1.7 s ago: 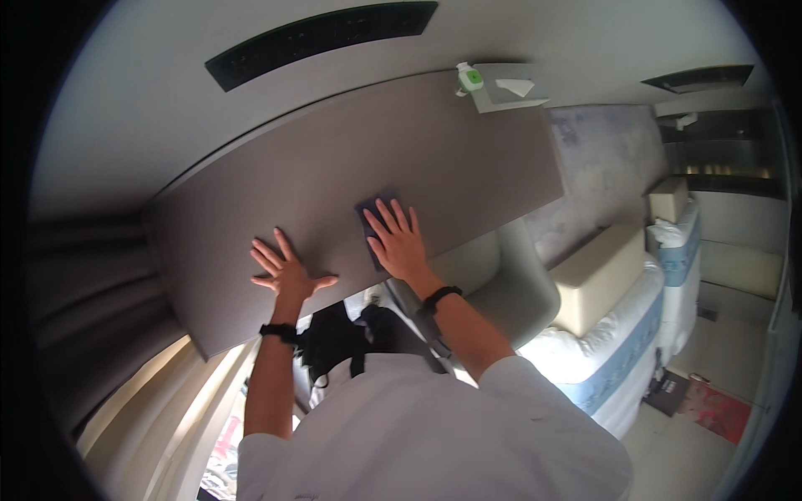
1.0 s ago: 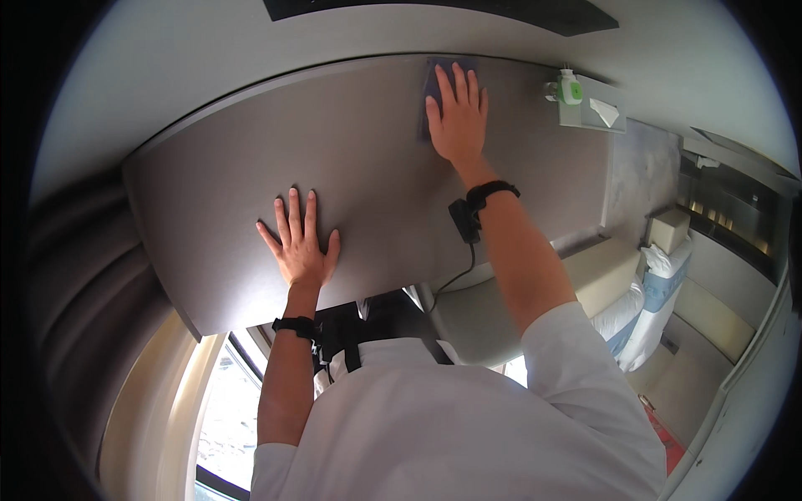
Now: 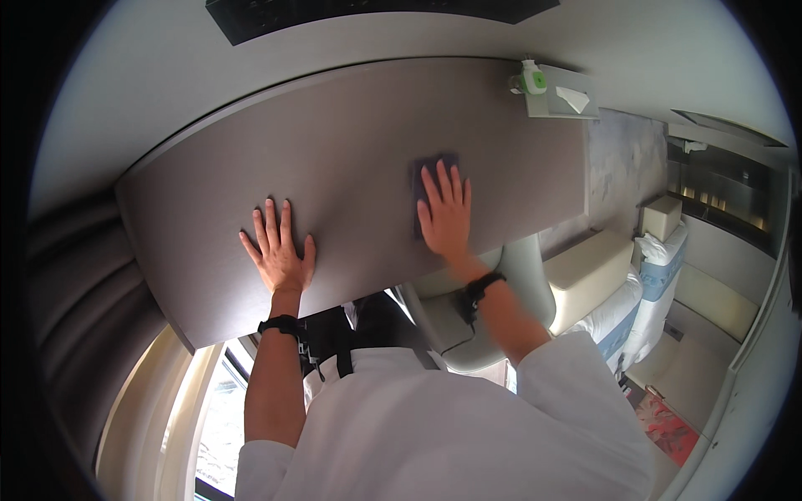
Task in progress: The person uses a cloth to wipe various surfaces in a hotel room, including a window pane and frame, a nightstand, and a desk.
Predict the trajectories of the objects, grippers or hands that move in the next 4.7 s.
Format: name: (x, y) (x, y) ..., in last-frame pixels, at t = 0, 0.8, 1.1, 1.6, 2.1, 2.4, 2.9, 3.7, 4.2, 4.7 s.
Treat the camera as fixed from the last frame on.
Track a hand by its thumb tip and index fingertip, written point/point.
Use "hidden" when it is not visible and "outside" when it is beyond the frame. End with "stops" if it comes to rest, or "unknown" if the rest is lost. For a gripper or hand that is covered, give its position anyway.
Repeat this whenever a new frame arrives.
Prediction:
dark blue folded cloth: (436, 194) (448, 124) (452, 231) (462, 120) (474, 100) (468, 213) (471, 146) (494, 153) (499, 139) (509, 208)
right hand: (421, 201)/(426, 170) (434, 131)/(444, 102) (440, 237)/(448, 207) (447, 123)/(458, 94) (455, 103)/(463, 75) (454, 219)/(460, 190) (455, 149)/(464, 120) (481, 154)/(491, 130) (490, 141)/(499, 118) (496, 207)/(506, 183)

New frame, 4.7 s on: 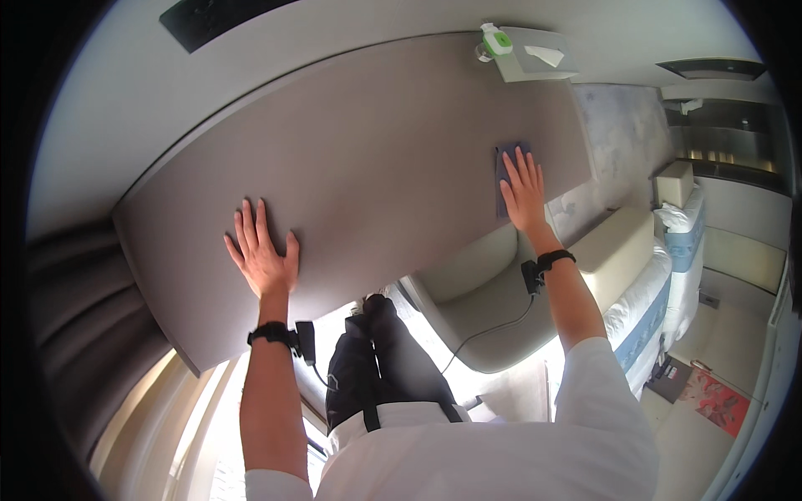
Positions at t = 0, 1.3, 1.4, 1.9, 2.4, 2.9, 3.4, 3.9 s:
dark blue folded cloth: (513, 177) (502, 169) (502, 169) (502, 169) (502, 169) (511, 162) (536, 164) (532, 165)
left hand: (285, 238)/(259, 202) (398, 289)/(377, 254) (433, 311)/(420, 276) (456, 298)/(440, 285) (473, 201)/(467, 162) (508, 182)/(486, 141) (538, 196)/(515, 158) (531, 189)/(504, 157)
right hand: (501, 183)/(506, 155) (457, 363)/(468, 330) (474, 367)/(481, 338) (526, 351)/(531, 339) (563, 354)/(562, 350) (588, 315)/(585, 308) (591, 256)/(587, 253) (588, 213)/(585, 209)

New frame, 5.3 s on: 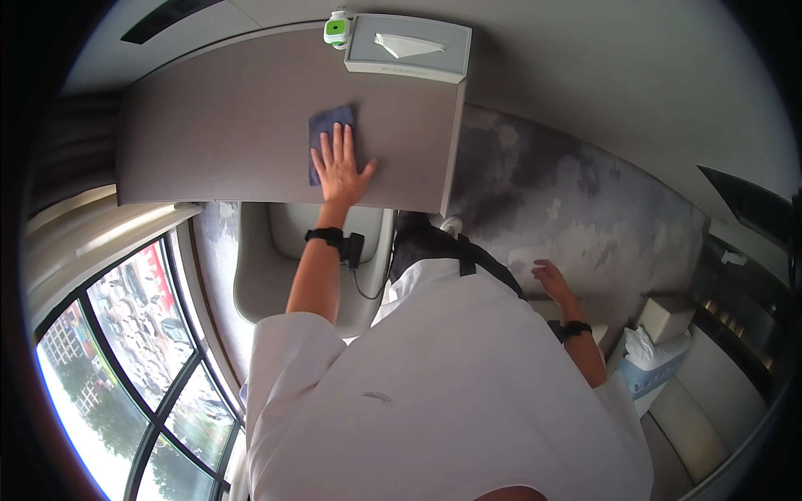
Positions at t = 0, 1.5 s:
dark blue folded cloth: (331, 142) (683, 306)
left hand: (374, 160)/(347, 124) (645, 274)/(658, 280)
right hand: (535, 271)/(533, 264) (651, 292)/(641, 277)

